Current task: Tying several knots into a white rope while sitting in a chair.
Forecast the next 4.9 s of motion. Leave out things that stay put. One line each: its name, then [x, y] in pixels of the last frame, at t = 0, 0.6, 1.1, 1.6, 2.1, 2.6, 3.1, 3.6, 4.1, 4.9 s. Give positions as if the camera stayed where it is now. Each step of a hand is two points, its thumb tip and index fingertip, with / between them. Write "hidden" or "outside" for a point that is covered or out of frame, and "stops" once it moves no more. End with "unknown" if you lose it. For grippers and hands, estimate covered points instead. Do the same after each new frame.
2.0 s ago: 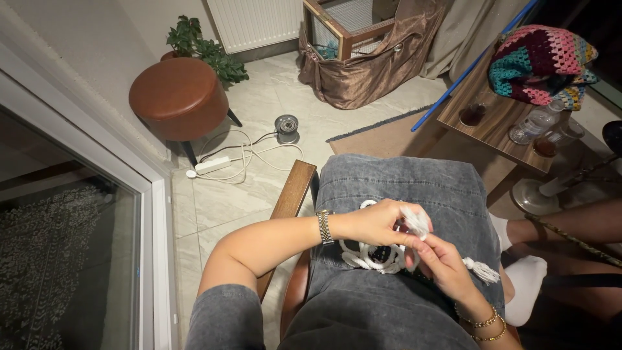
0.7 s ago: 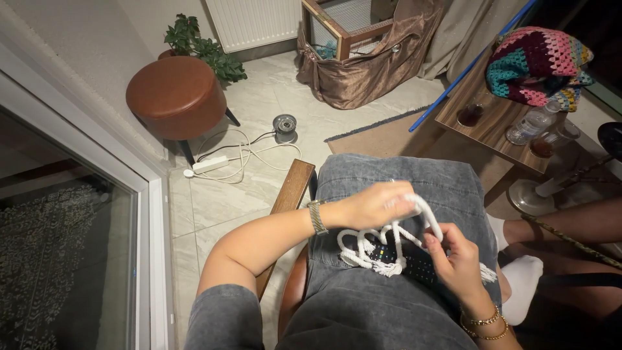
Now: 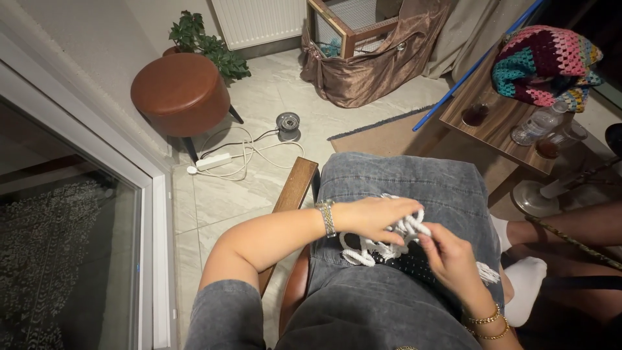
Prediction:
white rope with tasseled ends: [408, 226] [381, 158] [407, 178] [410, 182] stops
white rope with tasseled ends: [360, 256] [360, 256] [360, 256] [405, 227] [409, 226] [415, 191] [456, 253] [433, 263] [433, 235] [394, 191]
left hand: [403, 243]/[420, 211] [379, 152]/[390, 153] [380, 164]/[377, 142] [394, 169]/[389, 147] [407, 195]/[406, 168] [408, 212]/[411, 225] [429, 279]/[432, 289] [422, 289]/[416, 277] [423, 235]/[426, 225] [394, 188]/[392, 181]
right hand: [423, 234]/[423, 226] [439, 236]/[436, 234] [507, 218]/[494, 226] [459, 267]/[466, 250] [459, 239]/[463, 236] [499, 229]/[489, 233] [482, 275]/[438, 251] [431, 262]/[423, 249] [444, 260]/[437, 252] [426, 264]/[409, 248]

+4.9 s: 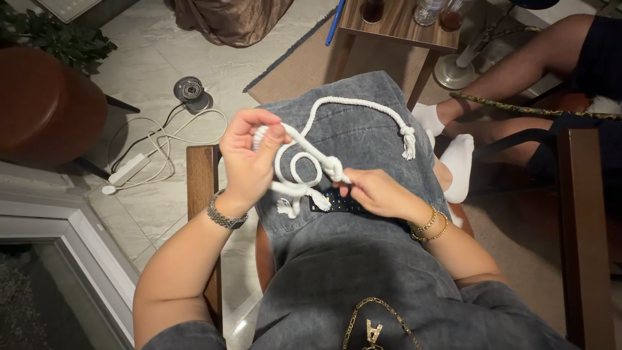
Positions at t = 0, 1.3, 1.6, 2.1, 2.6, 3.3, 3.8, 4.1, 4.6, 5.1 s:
white rope with tasseled ends: [289, 133] [331, 160] [308, 196] [335, 179] [338, 181] [337, 189] [311, 224] [335, 189] [335, 203] [358, 220]
left hand: [285, 131]/[281, 123] [311, 181]/[314, 165] [340, 233]/[357, 221] [335, 191]/[357, 169] [339, 197]/[348, 173] [341, 209]/[344, 197] [338, 256]/[350, 228] [292, 130]/[269, 80] [344, 199]/[364, 147] [318, 210]/[310, 202]
right hand: [356, 187]/[337, 179] [409, 166]/[399, 178] [352, 190]/[351, 189] [361, 197]/[351, 206] [347, 193]/[345, 182] [353, 198]/[351, 193] [345, 212]/[330, 207] [413, 274]/[399, 291] [354, 222]/[330, 194] [396, 248]/[382, 249]

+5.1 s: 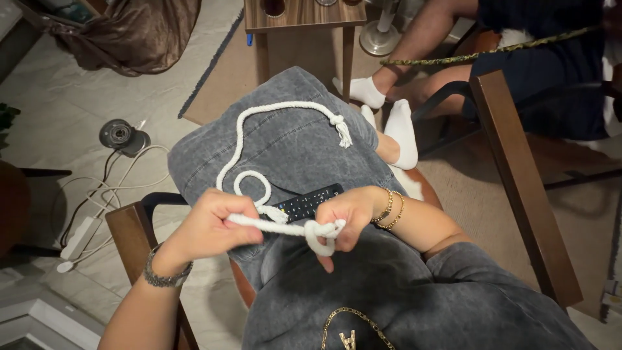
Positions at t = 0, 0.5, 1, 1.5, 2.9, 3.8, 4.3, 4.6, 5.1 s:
white rope with tasseled ends: [306, 230] [297, 219] [308, 222] [303, 216] [274, 185] [264, 180] [242, 184] [230, 199] [239, 209]
drinking glass with dark drink: [274, 7] [274, 7] [274, 7] [274, 7] hidden [275, 0] [260, 38] [227, 116] outside
left hand: [260, 236]/[252, 229] [267, 203]/[274, 203] [290, 223]/[286, 210] [291, 225]/[282, 220] [262, 214]/[271, 203] [251, 204]/[258, 191] [230, 193]/[242, 173] [224, 189]/[230, 177] [230, 205]/[227, 193]
right hand: [343, 252]/[331, 257] [306, 217]/[302, 242] [306, 204]/[288, 229] [291, 216]/[290, 218] [255, 67]/[250, 44] [267, 5]/outside [259, 49]/[263, 20] [241, 145]/[221, 86] outside

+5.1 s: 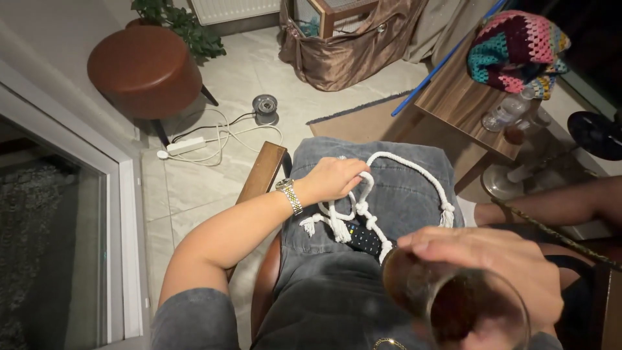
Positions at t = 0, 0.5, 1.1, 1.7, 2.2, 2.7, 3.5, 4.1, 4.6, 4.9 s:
white rope with tasseled ends: [363, 190] [349, 195] [348, 191] [349, 189] [349, 189] [353, 190] [343, 139] [324, 181] [324, 173] [315, 169]
drinking glass with dark drink: [457, 301] [417, 316] [436, 295] [449, 278] [459, 270] [435, 274] [394, 135] [400, 12] [415, 16] [413, 16]
left hand: [360, 182]/[365, 172] [338, 200]/[337, 188] [338, 200]/[337, 186] [339, 198]/[337, 184] [339, 195]/[337, 185] [351, 185]/[344, 180] [340, 138]/[350, 144] [310, 210]/[316, 197] [301, 205]/[313, 194] [298, 197]/[305, 187]
right hand: [419, 315]/[433, 234] [431, 337]/[419, 300] [459, 322]/[449, 265] [470, 307]/[476, 249] [478, 305]/[499, 242] [454, 325]/[444, 274] [381, 156]/[390, 111] [382, 25]/outside [403, 15]/[425, 2] [395, 21]/[442, 8]

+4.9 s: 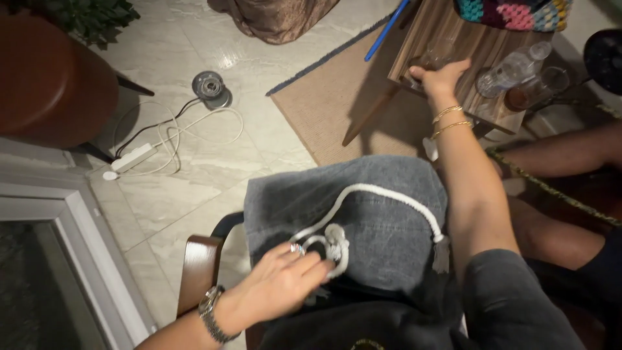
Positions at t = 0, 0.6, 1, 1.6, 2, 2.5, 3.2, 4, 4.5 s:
white rope with tasseled ends: [336, 248] [263, 256] [277, 243] [336, 299] [343, 283] [340, 293] [351, 314] [338, 308] [346, 300]
drinking glass with dark drink: [430, 62] [415, 227] stops
left hand: [318, 281]/[325, 270] [238, 279]/[265, 269] [244, 230]/[263, 242] [322, 306]/[321, 299] [333, 307]/[335, 291] [333, 300]/[342, 266] [342, 333]/[343, 322] [343, 346]/[333, 301] [344, 320]/[330, 300]
right hand: [411, 69]/[460, 55] [292, 277]/[279, 258] [321, 280]/[317, 298] [340, 300]/[324, 322] [339, 293]/[333, 279] [336, 300]/[344, 296] [352, 284]/[339, 277] [351, 305]/[354, 292] [356, 290]/[347, 284]

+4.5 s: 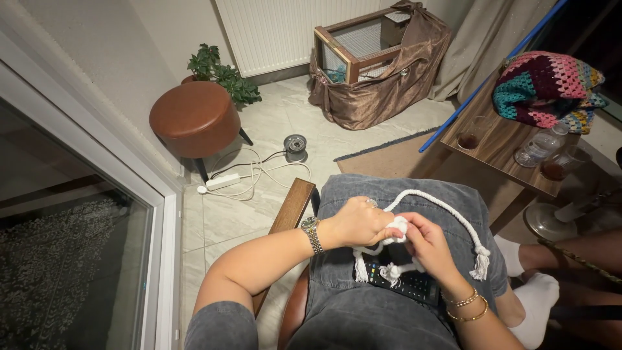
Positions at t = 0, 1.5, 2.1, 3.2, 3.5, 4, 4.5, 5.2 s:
white rope with tasseled ends: [398, 228] [394, 225] [392, 212] [408, 230] [403, 236] [407, 225] [404, 220] [408, 234]
left hand: [399, 233]/[384, 224] [394, 215]/[402, 202] [378, 189]/[374, 179] [401, 236]/[408, 226] [394, 239]/[391, 229] [400, 243]/[413, 232] [396, 233]/[397, 224] [397, 249]/[404, 231]
right hand: [405, 225]/[395, 223] [397, 240]/[397, 246] [406, 234]/[409, 220] [423, 233]/[411, 250] [408, 235]/[379, 243] [407, 234]/[408, 220] [409, 231]/[404, 232] [423, 227]/[423, 219]

